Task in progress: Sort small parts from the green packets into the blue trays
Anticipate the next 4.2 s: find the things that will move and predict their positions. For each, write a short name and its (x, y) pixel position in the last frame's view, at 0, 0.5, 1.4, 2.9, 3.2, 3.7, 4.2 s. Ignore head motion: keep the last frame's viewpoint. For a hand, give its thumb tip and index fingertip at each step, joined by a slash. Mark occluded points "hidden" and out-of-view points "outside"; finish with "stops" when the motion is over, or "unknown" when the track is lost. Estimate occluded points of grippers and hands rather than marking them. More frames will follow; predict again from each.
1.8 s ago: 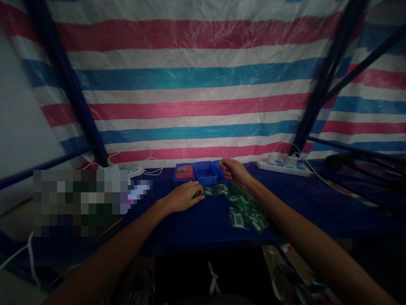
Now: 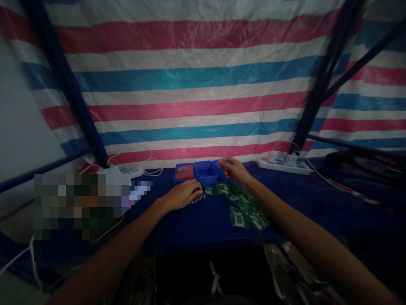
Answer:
left hand: (203, 192)/(202, 193) (204, 193)/(202, 194) (204, 193)/(204, 194) (207, 196)/(206, 198) (206, 195)/(204, 197) (199, 199)/(204, 195) (194, 193)/(204, 193)

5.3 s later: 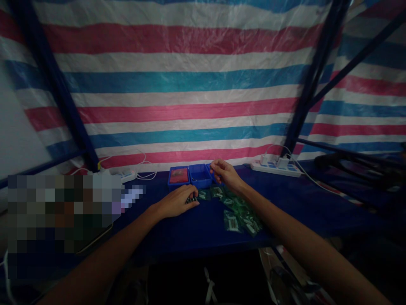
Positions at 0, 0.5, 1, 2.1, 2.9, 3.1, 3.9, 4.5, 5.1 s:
right hand: (211, 165)/(213, 168) (211, 165)/(212, 168) (211, 165)/(213, 168) (216, 160)/(220, 164) (214, 165)/(214, 162) (214, 165)/(215, 162) (214, 165)/(214, 163) stops

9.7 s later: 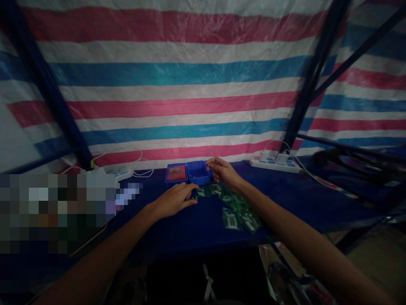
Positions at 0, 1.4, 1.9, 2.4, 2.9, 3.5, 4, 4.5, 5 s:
left hand: (197, 202)/(199, 191) (195, 200)/(194, 197) (195, 201)/(187, 199) stops
right hand: (209, 165)/(208, 163) (208, 166)/(207, 164) (209, 166)/(207, 164) (208, 166)/(207, 164) (208, 165)/(206, 165) (204, 171)/(208, 166) (203, 173)/(207, 169) (203, 172)/(207, 168) (204, 169)/(207, 167)

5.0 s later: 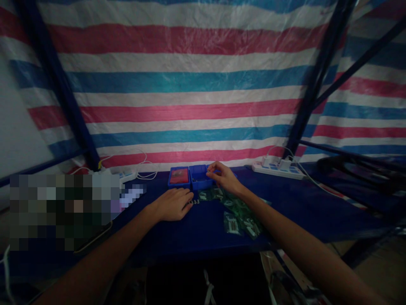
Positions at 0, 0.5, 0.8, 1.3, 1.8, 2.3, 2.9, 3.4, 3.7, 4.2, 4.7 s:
left hand: (192, 205)/(189, 204) (194, 205)/(187, 204) (195, 206)/(187, 205) (194, 204)/(189, 203) (195, 203)/(190, 200) (195, 203)/(190, 199) (195, 204)/(191, 200) (195, 204)/(190, 199) (195, 203)/(191, 199) (194, 203)/(192, 197) (194, 202)/(194, 196)

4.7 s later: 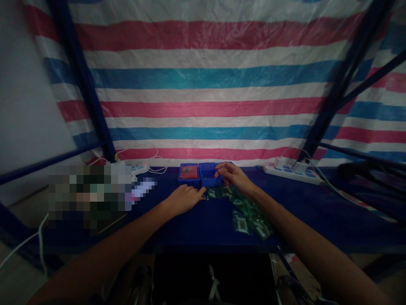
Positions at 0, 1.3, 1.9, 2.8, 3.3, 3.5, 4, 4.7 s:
left hand: (203, 198)/(203, 192) (202, 197)/(202, 192) (201, 197)/(202, 193) (201, 197)/(201, 193) (201, 197)/(201, 193) (202, 197)/(201, 193) (203, 191)/(200, 192) (209, 201)/(212, 198)

